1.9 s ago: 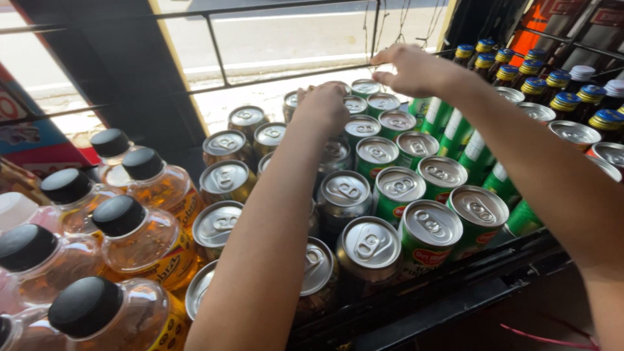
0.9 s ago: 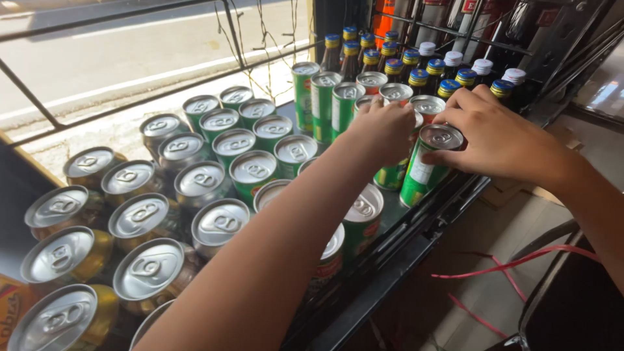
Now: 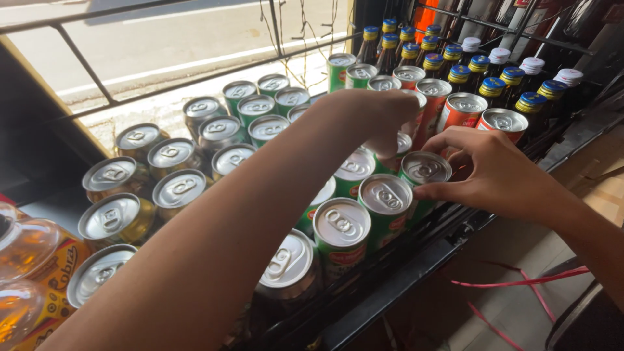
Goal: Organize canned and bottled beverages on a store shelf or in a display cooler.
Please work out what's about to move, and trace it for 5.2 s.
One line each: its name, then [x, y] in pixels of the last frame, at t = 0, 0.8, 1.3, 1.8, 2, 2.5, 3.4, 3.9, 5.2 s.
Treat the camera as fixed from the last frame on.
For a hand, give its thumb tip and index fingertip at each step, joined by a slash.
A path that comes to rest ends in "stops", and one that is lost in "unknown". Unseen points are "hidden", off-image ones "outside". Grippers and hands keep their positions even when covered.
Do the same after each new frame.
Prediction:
green juice can: [389, 156] [378, 152] [378, 152] [378, 152] [378, 152] [379, 152] [382, 144] stops
green juice can: [411, 103] [397, 107] [390, 114] [354, 123] [350, 127] [359, 125] stops
green juice can: [384, 87] [372, 108] [363, 117] [333, 114] [332, 114] [333, 112] stops
green juice can: [360, 79] [360, 79] [360, 79] [360, 79] [360, 79] [357, 83] [339, 73] [333, 85] [297, 76]
green juice can: [339, 73] [339, 73] [339, 73] [339, 73] [339, 73] [339, 73] [357, 76] [352, 78] [312, 86]
left hand: [386, 168]/[409, 133] [370, 91]/[396, 65] [372, 113]/[384, 82] [337, 121]/[349, 102] [331, 119]/[340, 106] [353, 126]/[361, 103] [337, 74]/[343, 60] [339, 77]/[361, 56] [288, 80]/[318, 76]
right hand: [415, 195]/[423, 156] [405, 104]/[406, 74] [388, 123]/[391, 90] [351, 131]/[363, 106] [344, 136]/[354, 117] [373, 164]/[387, 130] [355, 71]/[376, 54] [342, 76]/[362, 69] [312, 90]/[320, 97]

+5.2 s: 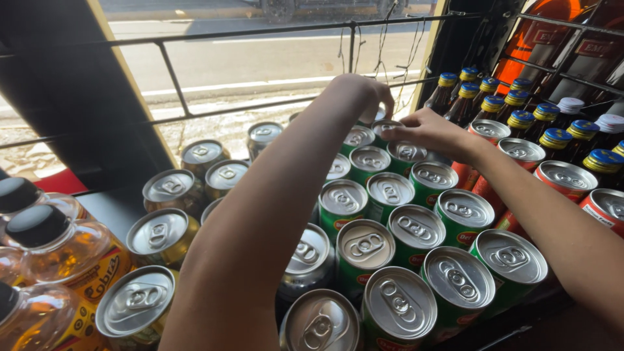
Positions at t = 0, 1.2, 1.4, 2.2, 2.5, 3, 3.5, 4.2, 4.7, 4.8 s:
green juice can: [371, 119] [401, 134] stops
green juice can: [387, 135] [404, 146] [404, 146] hidden hidden hidden hidden hidden hidden hidden
red juice can: [605, 213] [566, 231] [559, 234] [570, 256] stops
red juice can: [563, 185] [528, 202] [519, 198] stops
red juice can: [518, 156] [518, 156] [518, 156] [535, 164] [528, 158] [500, 157] [480, 165] [481, 163] hidden hidden
red juice can: [486, 136] [486, 136] [486, 136] [486, 136] [480, 161] [469, 156] [450, 140] [455, 144] [449, 149] [447, 150]
left hand: [361, 122]/[391, 122] [528, 205]/[563, 173] [510, 209]/[545, 180] [506, 171]/[516, 166] [461, 150]/[487, 137] [468, 149]/[520, 107] [433, 158]/[458, 148] [467, 158]/[459, 150] [475, 166]/[451, 171] [479, 175]/[460, 174]
right hand: [384, 136]/[389, 142] [554, 219]/[574, 196] [544, 224]/[560, 192] [553, 210]/[535, 201] [522, 150]/[533, 133] [479, 162]/[499, 159] [463, 178]/[479, 158] [488, 162]/[485, 154] [576, 161]/[575, 146] [578, 174]/[580, 154]

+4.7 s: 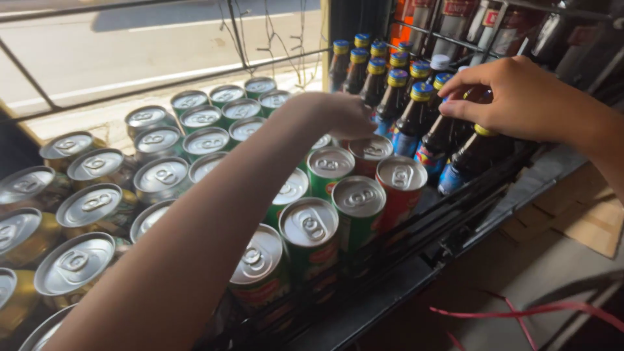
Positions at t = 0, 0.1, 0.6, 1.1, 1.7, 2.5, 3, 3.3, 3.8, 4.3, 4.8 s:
brown bottle with blue cap: [463, 164] [463, 164] [461, 174] [429, 188] [444, 198] stops
brown bottle with blue cap: [436, 143] [436, 143] [436, 143] [436, 143] [440, 145] [463, 180] [477, 178] stops
brown bottle with blue cap: [509, 113] [509, 113] [509, 113] [509, 113] [509, 113] [509, 113] [509, 113] [502, 160] [498, 162] [505, 163] [505, 163]
left hand: [371, 130]/[357, 138] [373, 137]/[363, 139] [353, 149]/[368, 143] [400, 162]/[384, 154] [400, 168]/[402, 152] [399, 173]/[426, 177] [398, 176]/[423, 176] [399, 176]/[423, 177] [396, 176]/[424, 174] [426, 170]/[458, 156] [454, 180]/[468, 159]
right hand: [442, 111]/[443, 97] [448, 123]/[450, 104] [477, 153]/[473, 134] [425, 184]/[421, 156] [444, 133]/[446, 108] [466, 173]/[448, 157] [492, 162]/[455, 132] [506, 145]/[503, 123] [499, 153]/[480, 137] [551, 122]/[548, 122] [526, 138]/[527, 125]

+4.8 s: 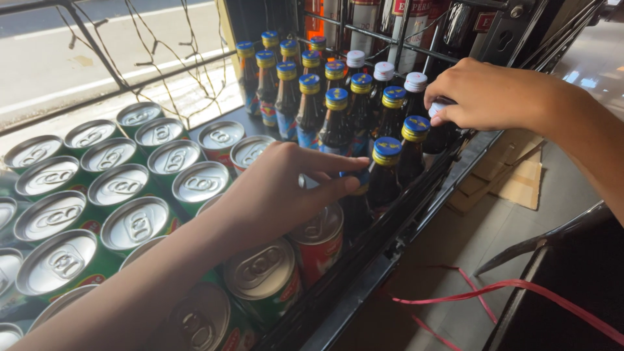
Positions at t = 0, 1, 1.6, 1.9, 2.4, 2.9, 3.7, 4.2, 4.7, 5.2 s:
brown bottle with blue cap: [333, 128] [333, 140] [317, 170] [319, 174] stops
brown bottle with blue cap: [389, 118] [389, 118] [389, 118] [389, 118] [354, 153] [342, 161] [349, 156] stops
brown bottle with blue cap: [359, 105] [359, 105] [359, 105] [359, 105] [359, 105] [357, 106] [355, 107] [364, 141] [337, 152] [337, 152]
brown bottle with white cap: [413, 99] [413, 99] [413, 99] [413, 99] [413, 99] [413, 99] [413, 99] [413, 99] [409, 110] [404, 117]
left hand: [353, 187]/[367, 161] [292, 145]/[302, 129] [296, 153]/[300, 147] [318, 161]/[316, 150] [327, 161]/[312, 143] [330, 162]/[314, 142] [330, 163]/[318, 145] [329, 165]/[318, 145] stops
right hand: [432, 123]/[432, 110] [333, 116]/[327, 100] [326, 167]/[315, 150] [338, 108]/[344, 94] [369, 132]/[373, 117] [347, 154]/[355, 139] [365, 104]/[364, 84] [385, 129]/[383, 108] [414, 91]/[420, 75] [406, 104]/[405, 97]

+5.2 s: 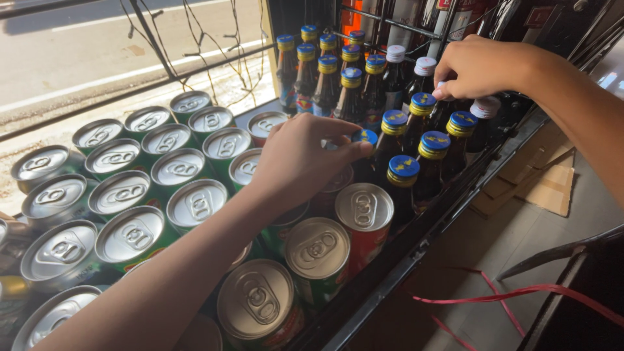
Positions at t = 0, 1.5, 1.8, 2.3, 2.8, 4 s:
brown bottle with blue cap: [363, 161] [304, 137] [301, 124] stops
brown bottle with blue cap: [349, 100] [349, 100] [349, 100] [351, 104] [347, 117] [344, 107]
left hand: [368, 151]/[356, 132] [320, 129]/[324, 114] [322, 132]/[334, 102] stops
right hand: [439, 97]/[438, 90] [329, 127]/[328, 120] [356, 49]/[356, 35] [362, 93]/[360, 77] [357, 118]/[361, 103] [377, 87]/[368, 80]

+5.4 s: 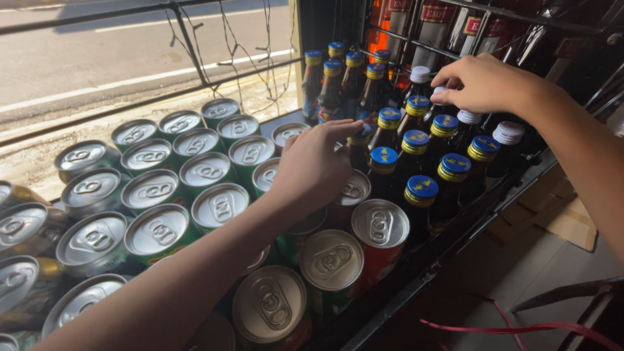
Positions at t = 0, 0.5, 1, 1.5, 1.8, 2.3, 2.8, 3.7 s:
brown bottle with blue cap: [329, 95] [321, 97] [319, 100] [314, 106] [318, 116] [316, 117] [316, 120] [317, 125]
brown bottle with blue cap: [371, 95] [371, 95] [371, 95] [371, 95] [371, 95] [371, 95] [357, 94] [345, 101]
brown bottle with white cap: [438, 107] [426, 91] stops
left hand: [341, 153]/[359, 125] [316, 87]/[323, 75] [327, 85]/[327, 67] [325, 89]/[321, 79] [323, 108]/[314, 101] [323, 123]/[310, 107] [358, 70]/[375, 56] [350, 111]/[335, 107]
right hand: [437, 100]/[435, 86] [413, 117]/[401, 96] [410, 120]/[398, 97] [409, 120]/[398, 97] [409, 122]/[399, 98] stops

